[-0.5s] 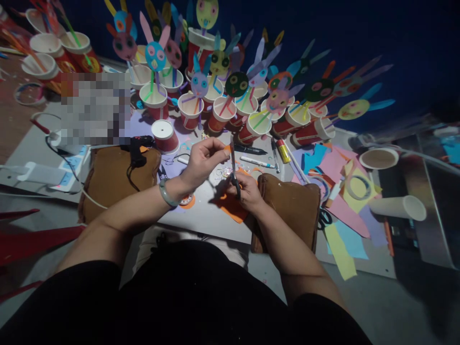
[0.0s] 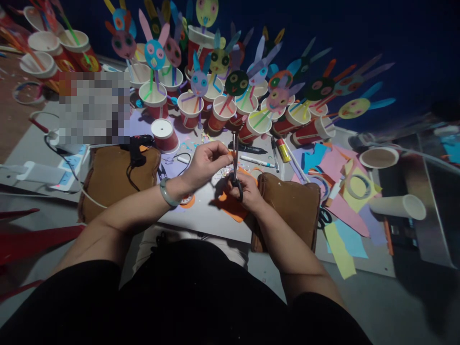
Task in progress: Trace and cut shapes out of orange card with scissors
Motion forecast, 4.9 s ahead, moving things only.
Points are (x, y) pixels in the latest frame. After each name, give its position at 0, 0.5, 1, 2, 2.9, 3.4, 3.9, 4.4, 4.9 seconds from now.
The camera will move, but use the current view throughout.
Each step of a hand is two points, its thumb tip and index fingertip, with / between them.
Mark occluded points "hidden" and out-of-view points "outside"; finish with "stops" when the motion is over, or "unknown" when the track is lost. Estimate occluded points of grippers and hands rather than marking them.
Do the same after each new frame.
black-handled scissors: (236, 171) (236, 171) (235, 171) (259, 163) (268, 159) (268, 157) (244, 167) (229, 172) (234, 171)
small orange card cutout: (231, 155) (230, 155) (229, 153) (234, 152) (241, 168) (242, 169) (229, 144) (220, 136) (228, 145)
left hand: (237, 156)/(227, 159) (236, 155)/(226, 159) (235, 153)/(226, 158) (236, 153)/(230, 157) (244, 165)/(233, 170) (242, 170)/(237, 170) (229, 145)/(223, 150) (220, 138)/(214, 141) (228, 146)/(222, 149)
right hand: (227, 189)/(232, 190) (225, 188)/(233, 189) (223, 187)/(234, 189) (245, 170)/(241, 178) (242, 167)/(243, 171) (241, 168)/(242, 172) (239, 182)/(235, 188) (229, 192)/(228, 196) (232, 188)/(231, 194)

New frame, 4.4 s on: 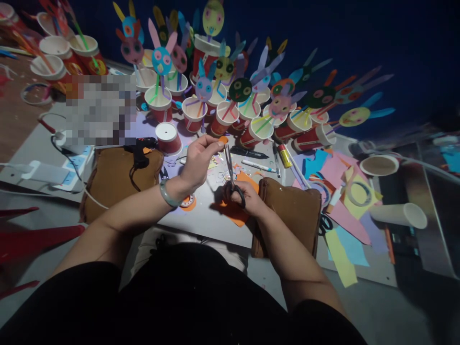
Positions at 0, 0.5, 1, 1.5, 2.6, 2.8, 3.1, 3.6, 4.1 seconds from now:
small orange card cutout: (224, 141) (231, 150) (233, 155) stops
left hand: (223, 143)/(218, 145) (231, 151)/(225, 153) (234, 156)/(229, 160) (235, 157)/(230, 160) (236, 158)/(229, 160) (236, 158)/(229, 160) (236, 158)/(228, 159) (232, 150)/(228, 157) (236, 157)/(229, 158)
right hand: (231, 196)/(230, 200) (234, 192)/(233, 198) (234, 190)/(234, 194) stops

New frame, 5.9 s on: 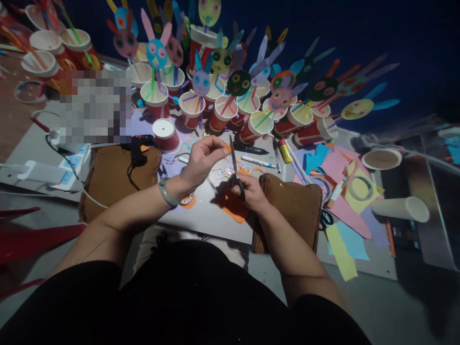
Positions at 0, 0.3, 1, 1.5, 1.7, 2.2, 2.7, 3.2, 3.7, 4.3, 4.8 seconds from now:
black-handled scissors: (235, 171) (248, 164) (259, 159) (260, 160) (247, 163) (237, 170) (235, 173) (235, 172) (235, 171) (235, 171) (239, 168)
small orange card cutout: (228, 149) (229, 150) (238, 168) (238, 168) (235, 162) (232, 155) (230, 153) stops
left hand: (229, 150)/(225, 151) (230, 153)/(229, 156) (239, 168)/(234, 177) (240, 168)/(234, 170) (236, 161)/(233, 164) (232, 155)/(228, 157) (230, 153)/(225, 154) (231, 153)/(224, 155) (231, 153)/(224, 155) (230, 152)/(223, 153) (227, 149)/(226, 153)
right hand: (229, 187)/(234, 192) (236, 174)/(239, 184) (238, 172)/(240, 174) (239, 171)/(240, 175) (240, 175)/(237, 180) (237, 184)/(235, 191) (233, 189)/(235, 192) (231, 189)/(235, 191) (231, 188)/(235, 191) (231, 188)/(234, 192) (232, 181)/(237, 189)

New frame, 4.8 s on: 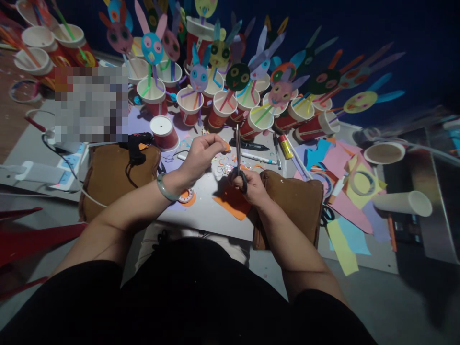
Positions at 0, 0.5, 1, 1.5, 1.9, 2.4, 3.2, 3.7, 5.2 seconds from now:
black-handled scissors: (239, 165) (260, 155) (262, 153) (246, 159) (231, 169) (228, 168) (226, 170) (224, 169) (234, 158)
small orange card cutout: (226, 148) (237, 163) (238, 165) (235, 170) (222, 181) (221, 178) (219, 181) (217, 183) (206, 188)
small white tape roll: (186, 196) (186, 196) (186, 196) (186, 196) (185, 198) (186, 193) (182, 192) (176, 179) (184, 179)
left hand: (226, 146)/(226, 150) (238, 161)/(234, 168) (234, 148)/(234, 169) (234, 141)/(233, 147) (182, 194)/(183, 194) (179, 189)/(177, 193) (187, 197)/(183, 177) (181, 185)/(177, 168) (179, 192)/(180, 190)
right hand: (232, 178)/(237, 186) (239, 166)/(239, 168) (239, 166)/(241, 171) (227, 173)/(234, 175) (217, 181)/(229, 182) (216, 179)/(230, 181) (213, 181)/(229, 184) (214, 182)/(227, 185) (225, 168)/(235, 175)

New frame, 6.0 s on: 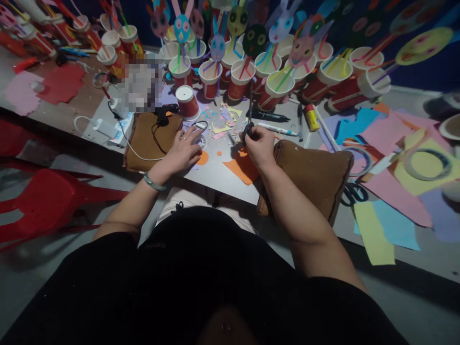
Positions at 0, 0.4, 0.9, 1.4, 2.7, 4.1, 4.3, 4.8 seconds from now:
black-handled scissors: (249, 121) (249, 120) (249, 121) (248, 124) (248, 125) (250, 124) (243, 126) (230, 135)
left hand: (199, 156)/(199, 156) (200, 158)/(199, 156) (200, 154)/(199, 153) (238, 136)/(228, 136) (214, 145)/(213, 145) (219, 150)/(219, 152) stops
right hand: (238, 130)/(247, 139) (238, 131)/(246, 139) (237, 132)/(246, 140) (232, 135)/(237, 140) (234, 133)/(241, 139) (234, 131)/(243, 140) (230, 137)/(237, 143) (225, 147)/(231, 151)

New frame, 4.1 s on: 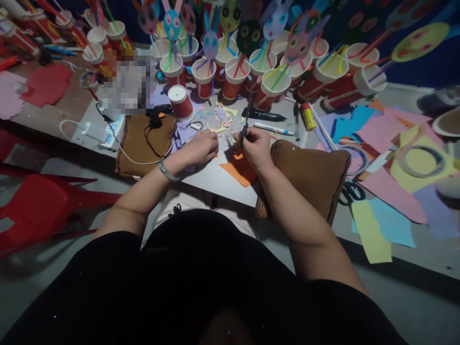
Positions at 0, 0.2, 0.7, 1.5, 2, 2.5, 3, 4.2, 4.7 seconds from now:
black-handled scissors: (246, 125) (239, 127) (225, 137) (229, 134) (238, 129) (240, 128) stops
small orange card cutout: (216, 154) (215, 151) (217, 150) (221, 147) (224, 145) (227, 141) (226, 144) stops
left hand: (215, 152)/(215, 154) (214, 151)/(214, 152) (216, 150)/(217, 151) (205, 151)/(203, 140) (224, 146)/(220, 147) (229, 140)/(222, 143) (229, 139)/(225, 146) (230, 145)/(222, 149) (227, 142)/(223, 149)
right hand: (230, 133)/(239, 141) (226, 139)/(234, 145) (221, 149)/(228, 153) (225, 146)/(232, 150) (223, 144)/(228, 146) stops

